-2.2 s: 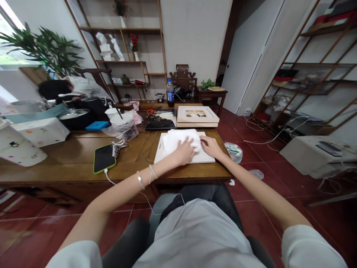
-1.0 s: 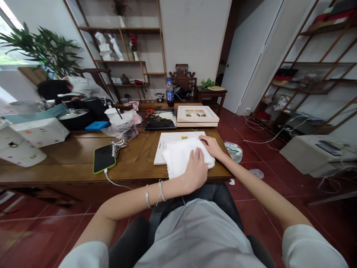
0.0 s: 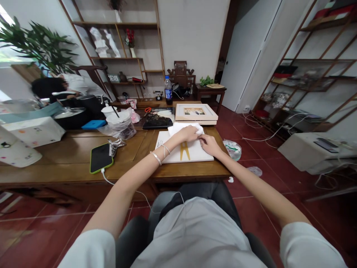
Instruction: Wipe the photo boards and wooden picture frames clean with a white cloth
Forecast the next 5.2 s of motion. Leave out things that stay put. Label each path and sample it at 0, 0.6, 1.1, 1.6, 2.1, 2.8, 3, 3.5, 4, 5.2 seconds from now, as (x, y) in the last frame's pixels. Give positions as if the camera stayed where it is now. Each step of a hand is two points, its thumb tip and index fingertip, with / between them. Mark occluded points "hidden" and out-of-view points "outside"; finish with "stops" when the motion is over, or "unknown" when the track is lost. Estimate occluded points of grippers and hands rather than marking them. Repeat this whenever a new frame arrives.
white folded cloth: (185, 130) (182, 158) (173, 133) (174, 156) (170, 137) (165, 157) (165, 156) (161, 135) (156, 166) (153, 161)
left hand: (196, 134)/(195, 135) (196, 174)/(197, 171) (188, 138)/(185, 138) (186, 169)/(186, 167) (183, 146)/(182, 143) (176, 170)/(177, 170) (175, 169)/(177, 169) (173, 144)/(173, 143) (168, 180)/(168, 184) (164, 173)/(164, 176)

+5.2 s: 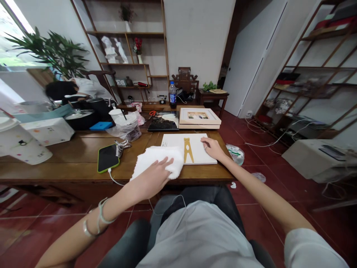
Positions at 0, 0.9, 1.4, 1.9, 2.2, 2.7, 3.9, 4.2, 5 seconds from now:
white folded cloth: (158, 163) (172, 142) (175, 154) (179, 135) (187, 142) (186, 151) (186, 156) (182, 138) (182, 154)
left hand: (168, 175)/(168, 178) (185, 152)/(184, 150) (187, 168)/(185, 166) (194, 141)/(190, 141) (200, 152)/(198, 150) (200, 159)/(198, 157) (200, 165)/(199, 163) (198, 146)/(195, 144) (193, 167)/(192, 163)

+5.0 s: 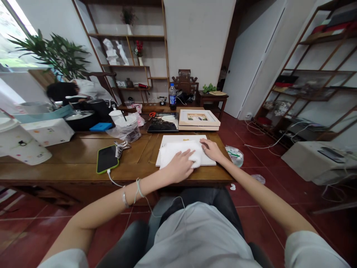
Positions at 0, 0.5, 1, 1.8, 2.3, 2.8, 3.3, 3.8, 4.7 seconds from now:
white folded cloth: (181, 156) (178, 137) (176, 165) (169, 139) (163, 161) (162, 137) (156, 162) (161, 142) (162, 160)
left hand: (192, 168)/(192, 165) (191, 146)/(190, 144) (188, 182)/(187, 180) (183, 148)/(181, 147) (174, 174)/(174, 176) (176, 145)/(171, 146) (166, 174)/(165, 177) (173, 150)/(168, 153) (174, 175)/(173, 175)

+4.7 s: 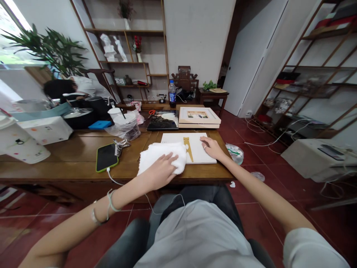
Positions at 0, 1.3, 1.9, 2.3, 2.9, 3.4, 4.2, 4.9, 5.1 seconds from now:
white folded cloth: (162, 159) (170, 146) (182, 136) (186, 160) (185, 140) (190, 158) (188, 133) (184, 155) (182, 139)
left hand: (174, 173)/(173, 173) (184, 155)/(182, 156) (198, 145)/(195, 145) (202, 174)/(200, 171) (200, 150)/(199, 147) (206, 172)/(205, 168) (203, 135)/(198, 137) (199, 165)/(198, 164) (198, 149)/(196, 147)

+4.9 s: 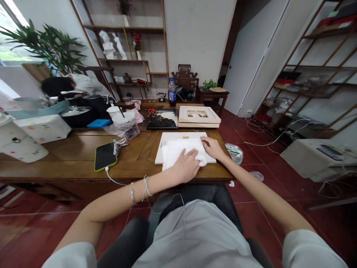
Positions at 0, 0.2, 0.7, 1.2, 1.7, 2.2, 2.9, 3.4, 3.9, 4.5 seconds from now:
white folded cloth: (184, 154) (182, 139) (182, 143) (180, 147) (175, 132) (168, 158) (166, 133) (158, 162) (161, 136) (154, 163)
left hand: (199, 165)/(197, 164) (198, 148)/(195, 147) (196, 155)/(196, 154) (193, 159)/(191, 159) (189, 138)/(185, 141) (179, 172)/(181, 173) (178, 141)/(177, 140) (167, 176)/(165, 182) (173, 147)/(167, 147) (164, 176)/(162, 179)

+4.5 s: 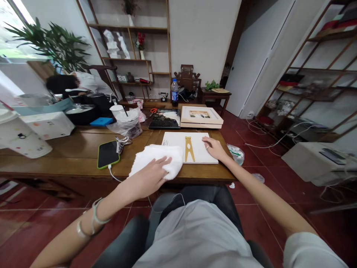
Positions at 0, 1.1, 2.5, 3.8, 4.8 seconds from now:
white folded cloth: (157, 162) (161, 151) (169, 151) (179, 149) (189, 163)
left hand: (166, 175)/(165, 178) (173, 162)/(171, 164) (183, 164)/(180, 163) (196, 159)/(193, 157) (205, 177)/(202, 173)

